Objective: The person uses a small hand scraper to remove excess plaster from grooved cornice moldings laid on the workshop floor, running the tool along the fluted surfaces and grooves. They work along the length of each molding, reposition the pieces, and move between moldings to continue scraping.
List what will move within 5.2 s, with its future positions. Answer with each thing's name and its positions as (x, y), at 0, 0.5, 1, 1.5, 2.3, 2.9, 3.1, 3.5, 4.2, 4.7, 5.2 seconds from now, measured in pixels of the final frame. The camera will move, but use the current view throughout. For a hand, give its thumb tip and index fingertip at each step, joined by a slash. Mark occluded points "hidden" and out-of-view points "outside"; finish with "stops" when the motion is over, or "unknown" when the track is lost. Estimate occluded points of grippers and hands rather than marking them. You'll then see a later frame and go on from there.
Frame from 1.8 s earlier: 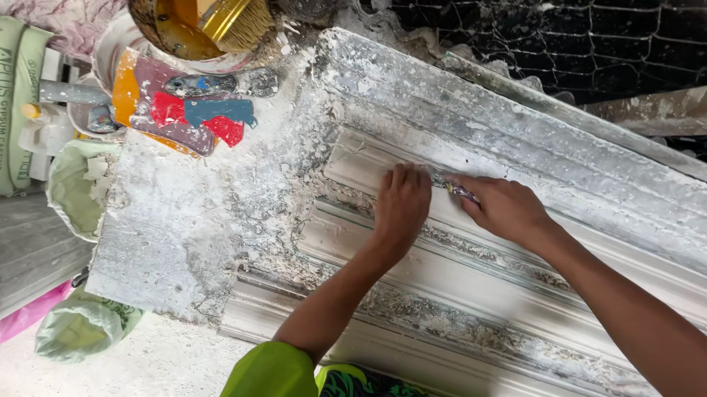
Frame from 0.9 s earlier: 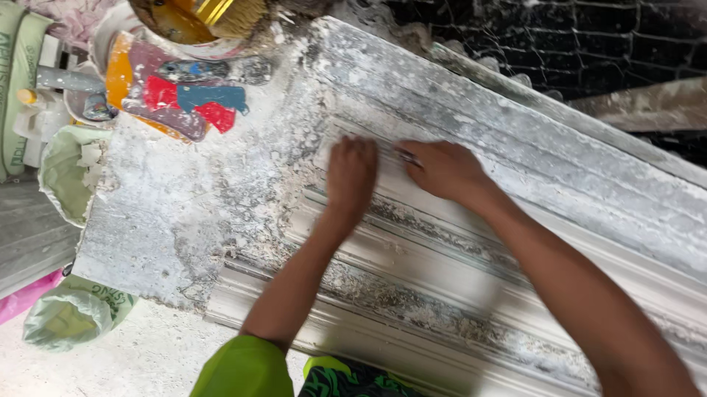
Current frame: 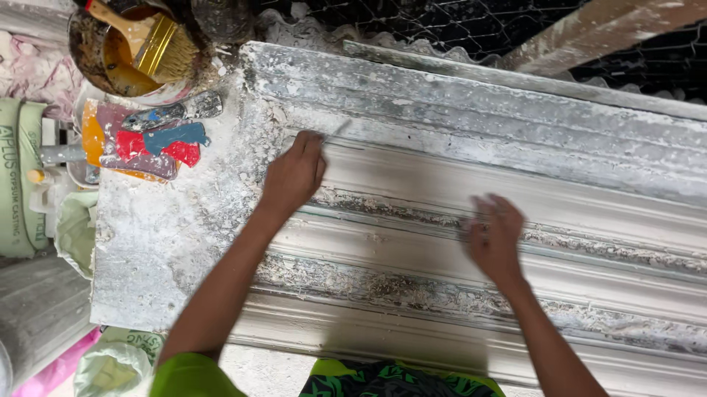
small metal scraper with purple handle: (325, 139) (320, 138) (327, 136) (350, 140) (365, 231) (375, 311) (350, 277) (342, 187) (381, 135) (407, 143) (421, 142)
left hand: (321, 157)/(320, 148) (316, 145)/(333, 144) (326, 145)/(339, 145) (350, 153)/(357, 144) (370, 239)/(367, 230) (381, 316)/(374, 309) (364, 275)/(358, 266) (345, 189)/(357, 170) (384, 144)/(392, 140) (414, 155)/(415, 148) (433, 153)/(426, 146)
right hand: (473, 222)/(474, 200) (571, 245)/(589, 229) (569, 247)/(589, 230) (568, 244)/(587, 227) (552, 221)/(565, 205) (453, 248)/(444, 244) (508, 214)/(509, 208) (563, 216)/(578, 197) (565, 233)/(580, 215) (563, 235)/(580, 216) (559, 232)/(579, 215)

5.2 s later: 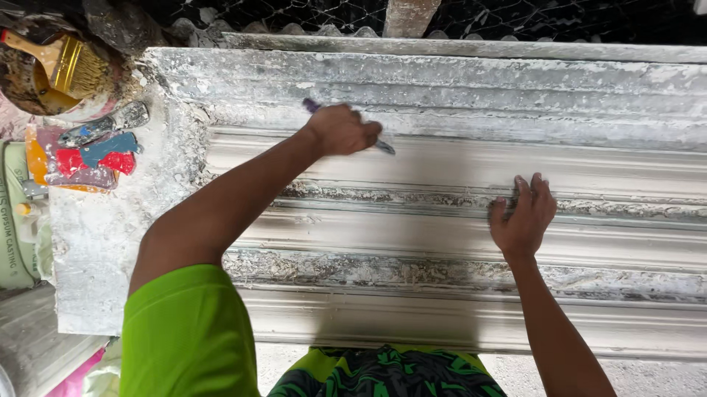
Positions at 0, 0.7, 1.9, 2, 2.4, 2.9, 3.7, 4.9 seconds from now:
small metal scraper with purple handle: (351, 128) (330, 127) (477, 131) (438, 130) (589, 138) (567, 141) (698, 126) (631, 132)
left hand: (364, 137)/(357, 132) (335, 139)/(341, 130) (494, 145)/(485, 138) (451, 147)/(439, 142) (615, 149)/(596, 146) (584, 147)/(576, 141) outside/(698, 138) (639, 145)/(636, 141)
right hand: (503, 200)/(519, 180) (503, 201)/(517, 181) (576, 208)/(591, 189) (566, 206)/(585, 189) (538, 212)/(553, 192) outside outside outside

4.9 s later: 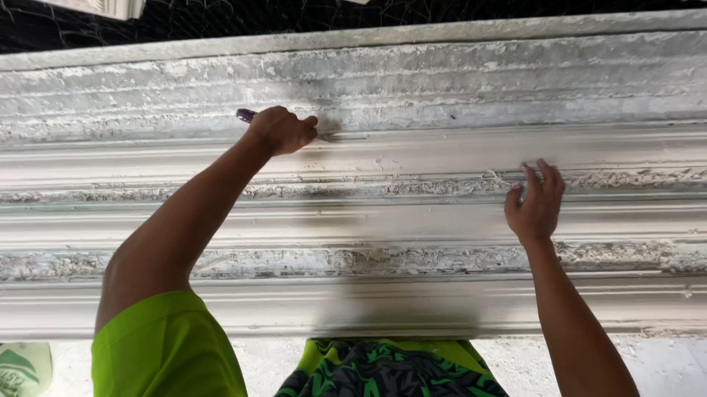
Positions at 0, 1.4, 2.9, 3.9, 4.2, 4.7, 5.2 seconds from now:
small metal scraper with purple handle: (289, 127) (426, 132) outside outside outside (524, 230) (396, 359)
left hand: (301, 137)/(303, 134) (435, 145)/(445, 132) outside outside outside (530, 231)/(519, 229) (406, 363)/(395, 360)
right hand: (518, 187)/(525, 167) (500, 191)/(511, 172) outside outside outside outside (459, 259)/(449, 246)

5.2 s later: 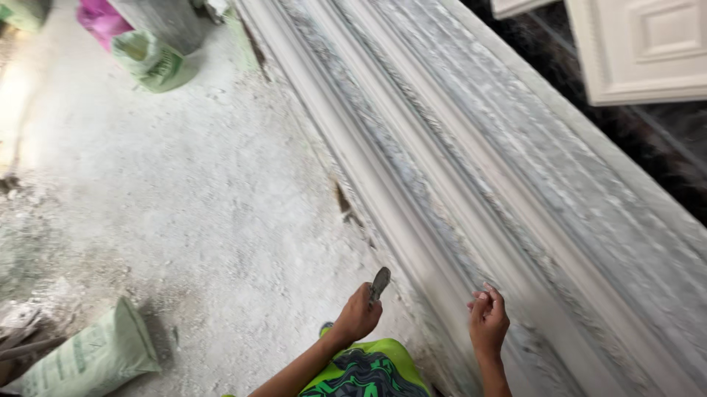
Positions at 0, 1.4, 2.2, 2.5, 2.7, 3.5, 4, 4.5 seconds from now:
small metal scraper with purple handle: (376, 290) (280, 141) (262, 54) (279, 47) (286, 36) (267, 20) (272, 8) (287, 26)
left hand: (377, 300)/(373, 291) (279, 143)/(285, 158) (262, 51)/(261, 68) (270, 37)/(272, 52) (274, 33)/(272, 37) (263, 27)/(267, 25) (259, 28)/(266, 22) (256, 20)/(263, 11)
right hand: (482, 296)/(485, 284) (317, 132)/(315, 132) (257, 66)/(270, 52) (274, 53)/(287, 49) (280, 39)/(292, 38) (264, 23)/(272, 25) (272, 6)/(270, 15) (282, 25)/(291, 31)

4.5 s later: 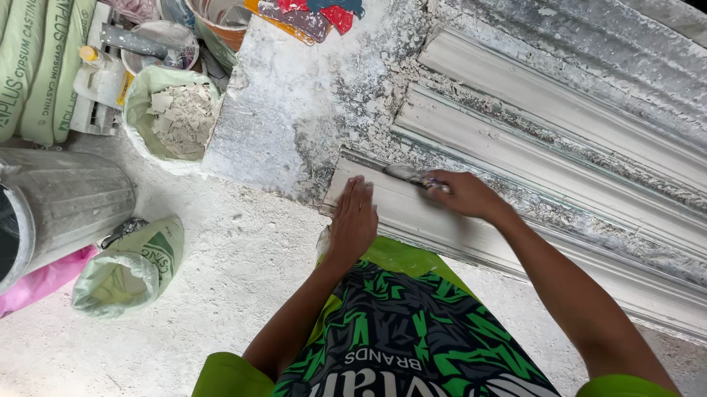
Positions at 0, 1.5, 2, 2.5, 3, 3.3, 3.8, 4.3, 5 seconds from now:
small metal scraper with purple handle: (418, 179) (370, 166) (449, 198) (467, 209) (409, 197) (491, 232) (405, 193) (490, 222) (596, 260)
left hand: (373, 208)/(368, 185) (363, 172)/(362, 160) (445, 204)/(435, 195) (458, 217)/(461, 202) (377, 197)/(408, 196) (474, 236)/(478, 231) (379, 187)/(404, 190) (472, 220)/(483, 219) (587, 265)/(583, 259)
right hand: (428, 192)/(423, 178) (533, 255)/(571, 261) (546, 261)/(585, 268) (540, 263)/(581, 272) (534, 262)/(578, 278) (535, 262)/(581, 279) (530, 262)/(575, 279) (541, 267)/(582, 275) (546, 272)/(596, 285)

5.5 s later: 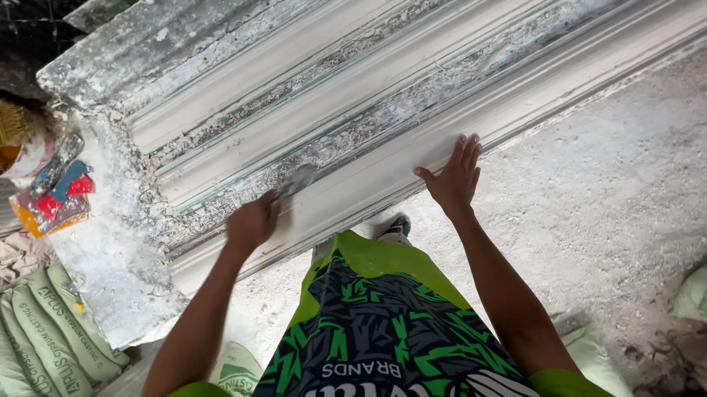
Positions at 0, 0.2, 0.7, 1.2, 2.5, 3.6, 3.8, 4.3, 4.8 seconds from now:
small metal scraper with purple handle: (285, 189) (379, 134) (297, 180) (453, 97) (396, 145) (479, 74) (469, 83) (592, 21) (516, 60)
left hand: (279, 204)/(277, 191) (378, 146)/(368, 142) (296, 189)/(294, 177) (457, 101)/(444, 102) (372, 164)/(403, 149) (471, 78)/(469, 81) (463, 90)/(465, 80) (589, 27)/(594, 13) (507, 74)/(507, 58)
right hand: (414, 171)/(464, 136) (412, 170)/(463, 135) (439, 143)/(497, 106) (448, 149)/(503, 112) (525, 105)/(577, 77) (578, 82)/(630, 38) (578, 80)/(632, 34) (587, 75)/(642, 30) (574, 85)/(620, 47)

